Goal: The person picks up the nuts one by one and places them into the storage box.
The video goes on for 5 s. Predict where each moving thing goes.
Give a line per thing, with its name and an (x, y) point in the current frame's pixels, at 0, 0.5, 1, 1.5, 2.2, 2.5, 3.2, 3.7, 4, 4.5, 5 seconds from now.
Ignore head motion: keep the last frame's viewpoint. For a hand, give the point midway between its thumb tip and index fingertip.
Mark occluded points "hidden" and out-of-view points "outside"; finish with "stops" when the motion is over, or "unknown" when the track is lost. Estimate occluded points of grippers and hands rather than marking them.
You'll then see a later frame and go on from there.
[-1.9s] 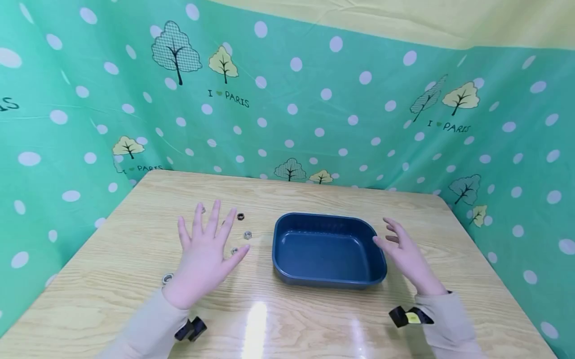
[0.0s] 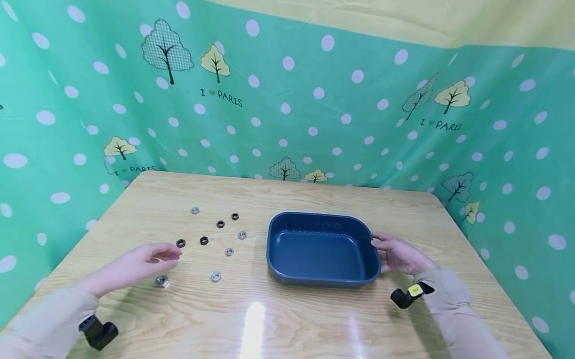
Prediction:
silver hex nut: (163, 282) (163, 282) (162, 281) (162, 281) (162, 281) (162, 280) (164, 277) (167, 271) (171, 267) (180, 260) (192, 253)
left hand: (174, 261) (165, 276) (160, 286) (160, 287) (156, 288) (156, 287) (159, 285) (163, 277) (166, 273) (175, 266) (187, 257)

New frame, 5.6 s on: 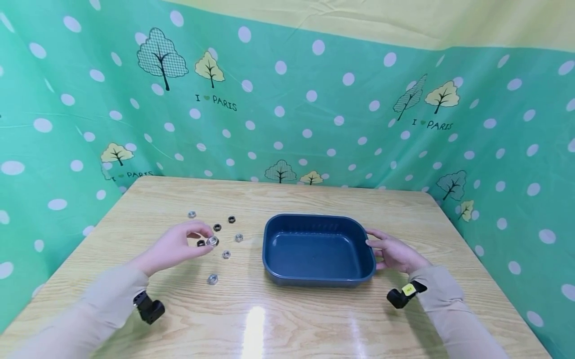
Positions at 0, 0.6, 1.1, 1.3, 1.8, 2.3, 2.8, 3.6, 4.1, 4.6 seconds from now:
silver hex nut: (212, 241) (235, 227) (254, 203) (262, 195) (282, 191) (308, 198) (323, 204) (337, 221) (339, 224) (342, 234)
left hand: (208, 247) (231, 232) (250, 208) (258, 200) (279, 195) (304, 201) (320, 207) (333, 225) (336, 230) (339, 239)

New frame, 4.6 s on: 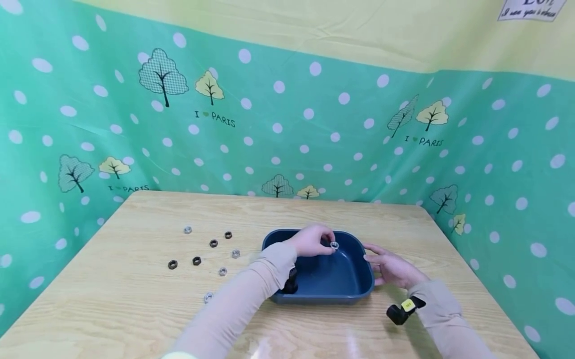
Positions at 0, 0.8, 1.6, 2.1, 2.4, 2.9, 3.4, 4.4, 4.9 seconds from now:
silver hex nut: (334, 245) (332, 262) stops
left hand: (332, 250) (329, 266) (327, 268) (331, 262) (331, 254) (330, 239) (307, 244) (243, 255) (227, 266)

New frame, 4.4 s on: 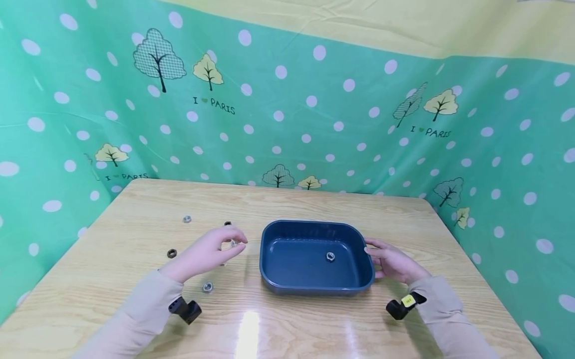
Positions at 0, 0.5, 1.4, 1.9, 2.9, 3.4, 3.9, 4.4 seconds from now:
left hand: (242, 248) (225, 258) (205, 275) (206, 286) (202, 295) stops

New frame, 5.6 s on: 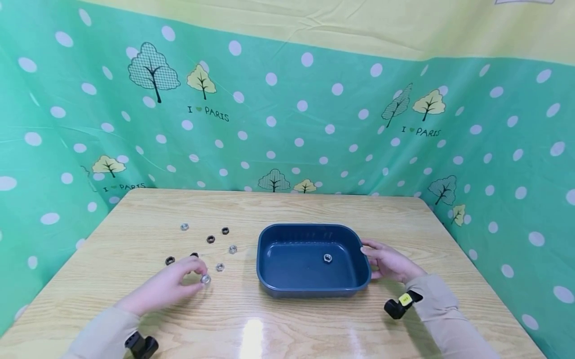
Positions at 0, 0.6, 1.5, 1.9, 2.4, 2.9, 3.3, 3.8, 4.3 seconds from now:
silver hex nut: (206, 279) (212, 271) (240, 249) (252, 241) (263, 235) (277, 228) (282, 225) (293, 220) (303, 219)
left hand: (201, 285) (207, 277) (235, 255) (247, 247) (260, 241) (274, 233) (279, 230) (291, 224) (300, 224)

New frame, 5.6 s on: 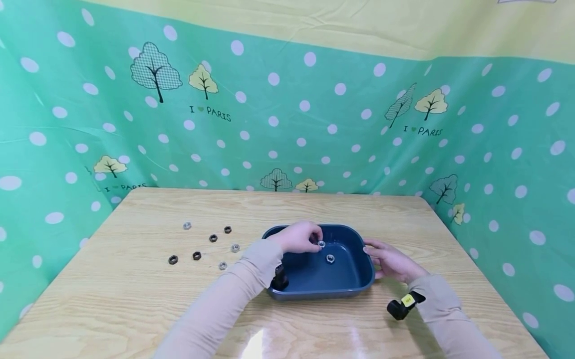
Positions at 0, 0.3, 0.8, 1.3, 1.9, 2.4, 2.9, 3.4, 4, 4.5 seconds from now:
silver hex nut: (321, 244) (320, 250) (317, 254) (316, 257) stops
left hand: (318, 248) (316, 254) (313, 258) (311, 260) (311, 261) (314, 258) (319, 250) (320, 243) (312, 250) (293, 259)

